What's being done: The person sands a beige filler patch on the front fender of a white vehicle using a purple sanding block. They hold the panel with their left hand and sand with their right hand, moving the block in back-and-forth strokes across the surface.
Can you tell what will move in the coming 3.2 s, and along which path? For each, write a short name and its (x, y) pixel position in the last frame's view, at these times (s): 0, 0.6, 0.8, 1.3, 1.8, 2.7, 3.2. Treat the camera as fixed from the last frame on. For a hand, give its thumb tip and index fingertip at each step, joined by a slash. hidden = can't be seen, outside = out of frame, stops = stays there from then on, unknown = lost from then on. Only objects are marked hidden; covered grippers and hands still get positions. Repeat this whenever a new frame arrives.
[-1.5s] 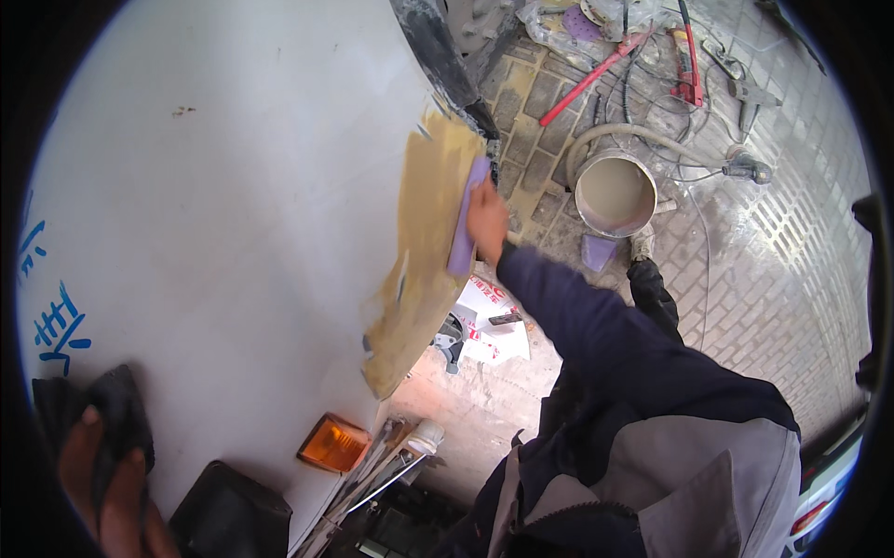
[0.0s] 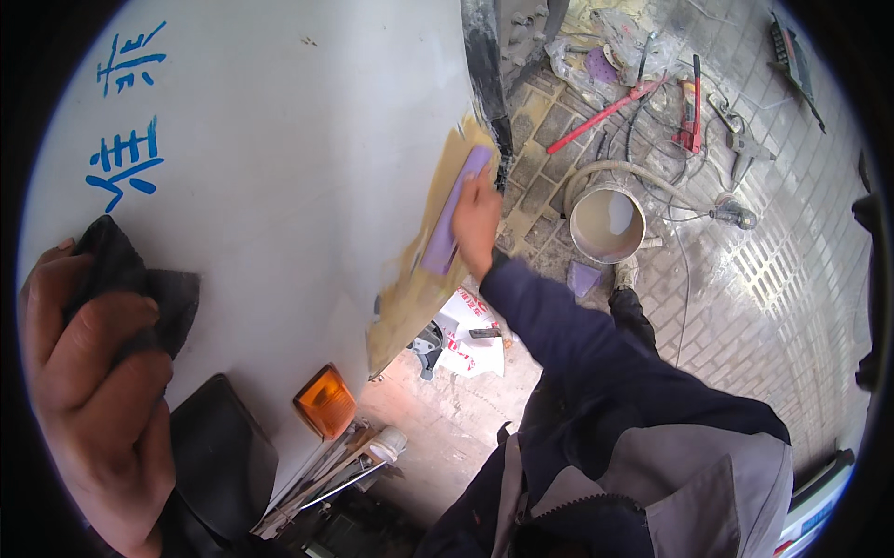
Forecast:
purple sanding block: (454, 209) (476, 190) (453, 211) (464, 202) (482, 191) (474, 210) (449, 244)
black cloth: (128, 283) (154, 311) (154, 309) (153, 311) (153, 306) stops
left hand: (137, 389)/(145, 379) (161, 411)/(168, 405) (159, 414)/(169, 406) (157, 413)/(168, 408) (155, 420)/(164, 406) stops
right hand: (474, 170)/(482, 163) (489, 160)/(499, 153) (473, 167)/(477, 162) (480, 165)/(491, 155) (488, 167)/(493, 161) (484, 185)/(490, 176) (463, 210)/(476, 192)

